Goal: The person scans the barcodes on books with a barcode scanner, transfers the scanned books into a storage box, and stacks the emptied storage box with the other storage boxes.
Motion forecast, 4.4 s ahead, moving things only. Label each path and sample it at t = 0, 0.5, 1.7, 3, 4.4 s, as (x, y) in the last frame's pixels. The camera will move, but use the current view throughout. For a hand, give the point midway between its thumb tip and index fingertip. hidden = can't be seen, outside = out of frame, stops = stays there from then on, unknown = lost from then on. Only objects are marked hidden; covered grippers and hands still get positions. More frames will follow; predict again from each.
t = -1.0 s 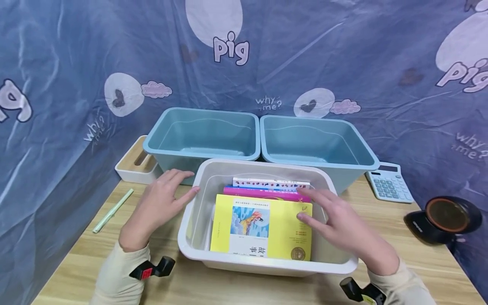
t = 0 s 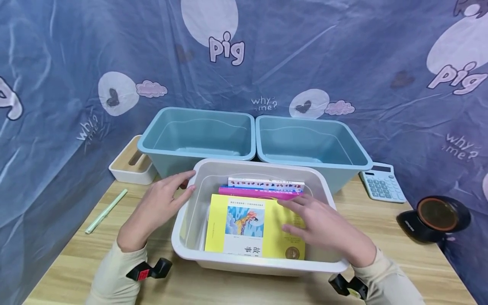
yellow book: (255, 230) (255, 230) (257, 233) (265, 206) (429, 178)
right hand: (285, 217) (285, 216) (283, 218) (301, 196) outside

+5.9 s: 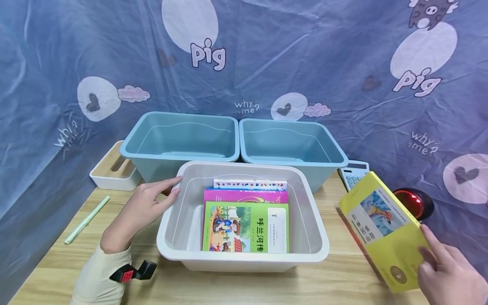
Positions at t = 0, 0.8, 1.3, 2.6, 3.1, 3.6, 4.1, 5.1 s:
yellow book: (389, 231) (389, 238) (391, 240) (414, 216) (400, 156) (311, 105) (223, 95) (184, 135)
right hand: (441, 243) (442, 244) (444, 246) (476, 231) (462, 167) (363, 111) (268, 92) (217, 121)

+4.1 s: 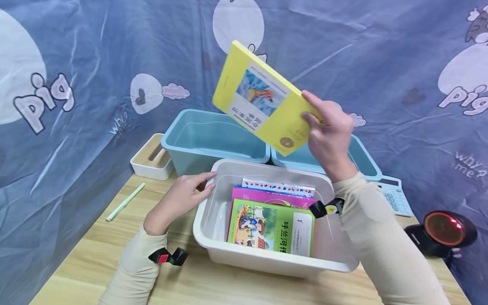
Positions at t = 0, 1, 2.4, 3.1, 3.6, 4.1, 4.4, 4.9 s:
yellow book: (265, 99) (222, 134) (215, 151) (220, 151) stops
right hand: (309, 99) (254, 123) (239, 150) (247, 136) (311, 136) (316, 197) (308, 203) (294, 207)

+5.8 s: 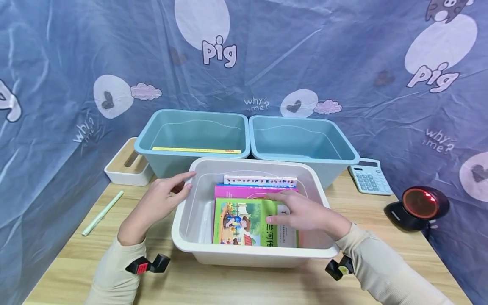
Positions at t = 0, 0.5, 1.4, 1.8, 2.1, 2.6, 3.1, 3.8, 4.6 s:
green book: (255, 225) (256, 226) (255, 228) (255, 228) (255, 228) (257, 221) (266, 202) (322, 158) (389, 187)
right hand: (269, 208) (270, 211) (270, 209) (274, 212) (273, 212) (279, 201) (296, 187) (375, 151) (449, 181)

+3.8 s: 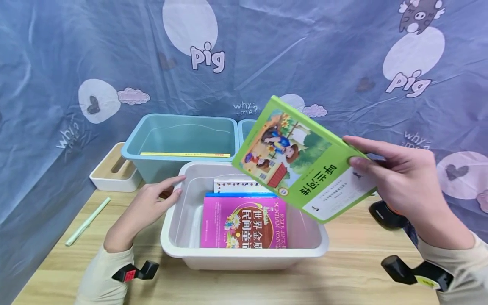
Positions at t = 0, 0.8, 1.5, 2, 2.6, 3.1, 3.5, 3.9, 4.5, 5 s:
green book: (309, 159) (371, 185) (384, 217) (387, 222) (392, 230) (390, 231) (391, 233) (394, 226) (402, 189) (365, 153)
right hand: (357, 152) (423, 178) (426, 213) (425, 219) (432, 229) (433, 231) (432, 231) (440, 228) (464, 190) (417, 145)

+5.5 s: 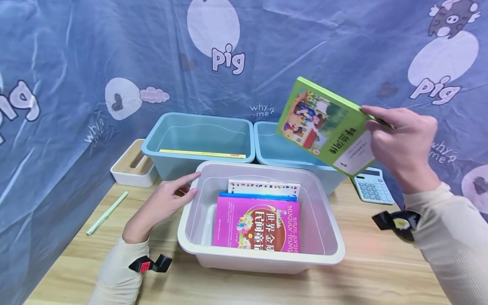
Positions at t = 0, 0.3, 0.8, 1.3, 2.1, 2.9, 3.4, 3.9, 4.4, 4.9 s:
green book: (333, 127) (292, 114) (238, 107) (211, 115) (202, 147) hidden hidden hidden hidden hidden
right hand: (377, 111) (332, 98) (273, 97) (240, 107) (226, 144) (218, 149) (219, 146) (229, 137) (263, 137) (289, 169)

